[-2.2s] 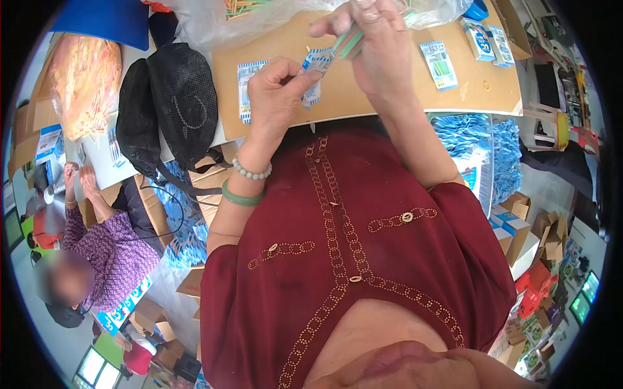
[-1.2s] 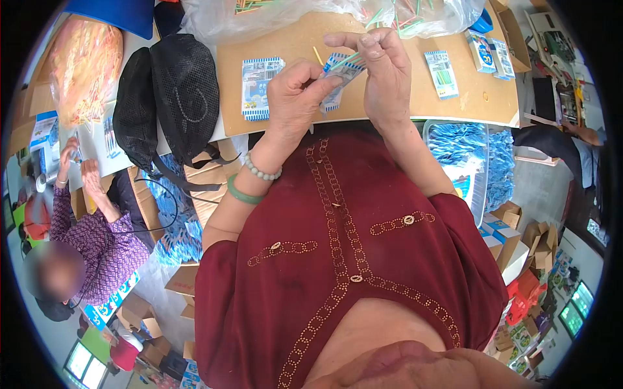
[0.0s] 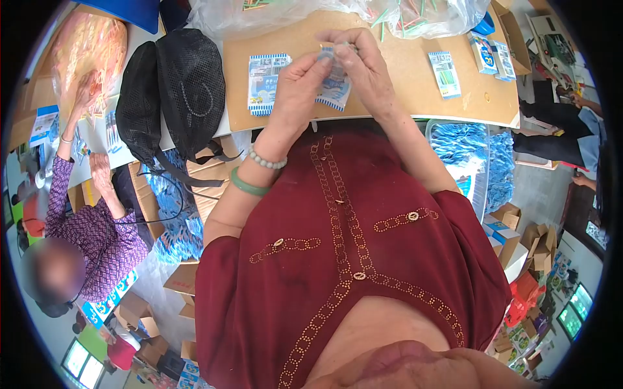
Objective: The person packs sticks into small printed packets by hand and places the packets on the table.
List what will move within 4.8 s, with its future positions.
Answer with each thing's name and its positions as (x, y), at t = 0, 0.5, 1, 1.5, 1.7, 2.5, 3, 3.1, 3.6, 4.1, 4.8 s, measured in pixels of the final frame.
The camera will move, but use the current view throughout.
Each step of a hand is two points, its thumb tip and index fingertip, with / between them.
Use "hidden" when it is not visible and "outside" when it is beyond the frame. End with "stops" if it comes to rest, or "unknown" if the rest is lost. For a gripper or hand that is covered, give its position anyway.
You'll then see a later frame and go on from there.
blue and white printed packet: (334, 84) (334, 66) (348, 69) (432, 62) (447, 76) stops
blue and white printed packet: (265, 83) (265, 83) (265, 83) (265, 83) (265, 83) (253, 67) (281, 77) (311, 84) (308, 90) (302, 91) (395, 100)
bunch of green and yellow sticks: hidden hidden hidden hidden hidden hidden (359, 11) outside hidden hidden hidden
left hand: (330, 59)/(337, 66) (335, 61)/(336, 52) (362, 61)/(363, 55) (273, 70)/(255, 70) (265, 80)/(245, 86) (238, 72)/(236, 73) (275, 70)/(279, 61) (303, 75)/(308, 68) (306, 82)/(309, 81) (296, 81)/(297, 82) (393, 84)/(395, 60)
right hand: (341, 45)/(336, 40) (347, 63)/(343, 50) (363, 78)/(358, 67) (438, 50)/(442, 42) outside outside (360, 6)/(349, 11) outside outside outside (359, 78)/(359, 63)

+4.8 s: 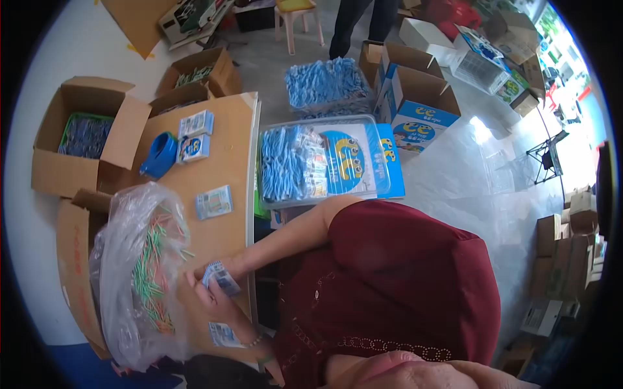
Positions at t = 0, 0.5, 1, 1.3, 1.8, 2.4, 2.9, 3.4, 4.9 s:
blue and white printed packet: (222, 279) (220, 280) (226, 287) (214, 303) (217, 289) (224, 259) (230, 252) (231, 272) (240, 264)
bunch of green and yellow sticks: hidden hidden hidden hidden (219, 268) (210, 96) (224, 233) (226, 250) (229, 246)
left hand: (211, 280)/(197, 273) (208, 284)/(196, 278) (215, 291)/(205, 283) (203, 303)/(199, 295) (211, 290)/(210, 282) (221, 266)/(218, 260) (223, 249)/(219, 240) (223, 266)/(223, 260) (228, 265)/(232, 265)
right hand: (214, 292)/(206, 289) (216, 303)/(208, 298) (218, 300)/(212, 297) (208, 290)/(197, 284) (219, 277)/(210, 270) (200, 110)/(203, 105) (225, 244)/(217, 241) (237, 264)/(232, 260) (233, 259)/(229, 253)

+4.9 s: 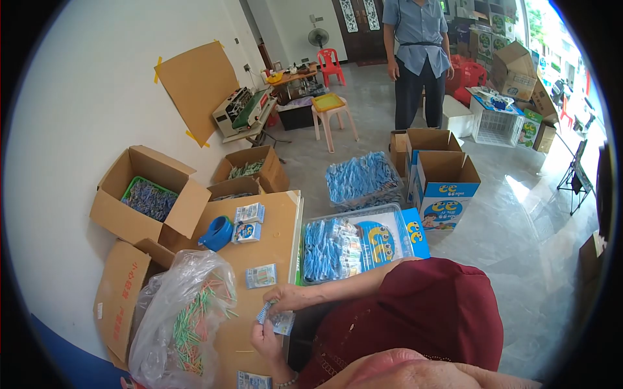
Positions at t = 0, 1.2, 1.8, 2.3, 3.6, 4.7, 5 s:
blue and white printed packet: (276, 318) (266, 332) (268, 334) (267, 336) (242, 383) (205, 338) (231, 336)
left hand: (266, 320)/(270, 322) (259, 334)/(262, 332) (261, 335)/(264, 333) (261, 340)/(263, 340) (246, 380)/(247, 380) (199, 339)/(195, 335) (226, 335)/(223, 331)
right hand: (271, 313)/(269, 310) (254, 315)/(256, 311) (256, 318)/(254, 316) (256, 322)/(252, 322) (246, 340)/(248, 335) (215, 320)/(216, 319) (248, 330)/(248, 326)

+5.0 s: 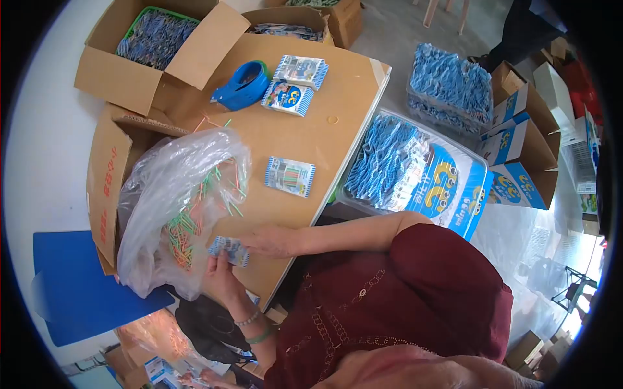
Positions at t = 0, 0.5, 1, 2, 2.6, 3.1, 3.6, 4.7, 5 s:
blue and white printed packet: (229, 252) (230, 251) (233, 253) (237, 284) (247, 293) (250, 294) (253, 297) (256, 294) (258, 297)
bunch of green and yellow sticks: hidden hidden hidden (219, 288) (209, 310) (213, 310) (216, 311) (223, 303) (225, 307)
left hand: (222, 251)/(220, 244) (221, 251)/(221, 244) (225, 255)/(223, 249) (233, 286)/(234, 286) (241, 292)/(241, 291) (244, 293)/(245, 290) (247, 297)/(249, 293) (250, 292)/(253, 293) (250, 295)/(254, 293)
right hand: (250, 253)/(251, 246) (256, 255)/(256, 245) (258, 258)/(257, 250) (199, 281)/(207, 277) (204, 305)/(203, 299) (196, 303)/(200, 297) (203, 306)/(204, 298) (209, 295)/(212, 289) (211, 300)/(215, 294)

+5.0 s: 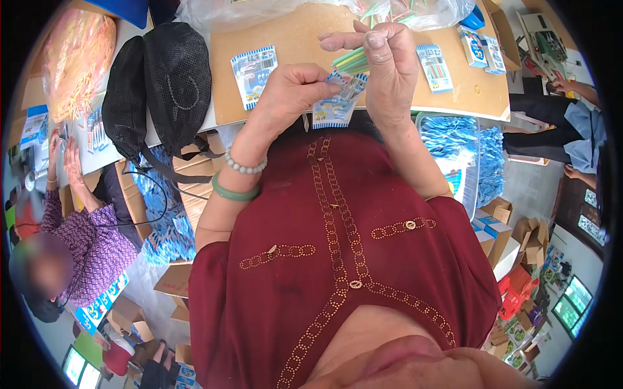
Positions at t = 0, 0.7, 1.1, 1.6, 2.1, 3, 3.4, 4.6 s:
blue and white printed packet: (338, 99) (330, 90) (358, 57) (390, 57) (383, 55) (382, 72) (380, 70) (375, 68)
left hand: (337, 87)/(335, 91) (324, 77)/(332, 73) (345, 52)/(352, 42) (383, 63)/(392, 54) (383, 60)/(391, 53) (388, 69)/(391, 65) (384, 68)/(385, 65) (372, 67)/(378, 59)
right hand: (382, 35)/(370, 37) (330, 59)/(321, 52) (374, 65)/(369, 54) (399, 72)/(398, 57) (388, 70)/(385, 58) (381, 75)/(376, 59) (378, 76)/(374, 62) (382, 80)/(376, 70)

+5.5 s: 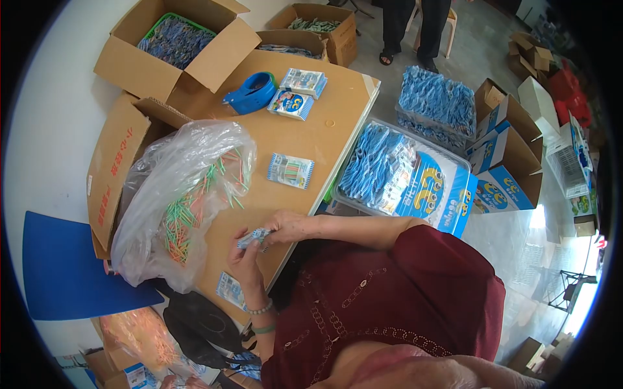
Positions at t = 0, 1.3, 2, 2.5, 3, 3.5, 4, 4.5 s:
blue and white printed packet: (254, 238) (258, 231) (281, 171) (282, 170) (282, 170) (283, 169) (283, 169) hidden
left hand: (256, 243)/(250, 233) (254, 241)/(249, 233) (223, 250)/(210, 240) (119, 309)/(67, 296) (109, 303)/(63, 310) (150, 271)/(110, 260) (229, 302)/(222, 307) (222, 313)/(212, 318)
right hand: (267, 245)/(266, 241) (263, 241)/(253, 239) (294, 177)/(284, 162) (346, 78)/(347, 49) (341, 133)/(335, 105) (314, 191)/(302, 181) (267, 249)/(261, 247) (224, 164)/(221, 157)

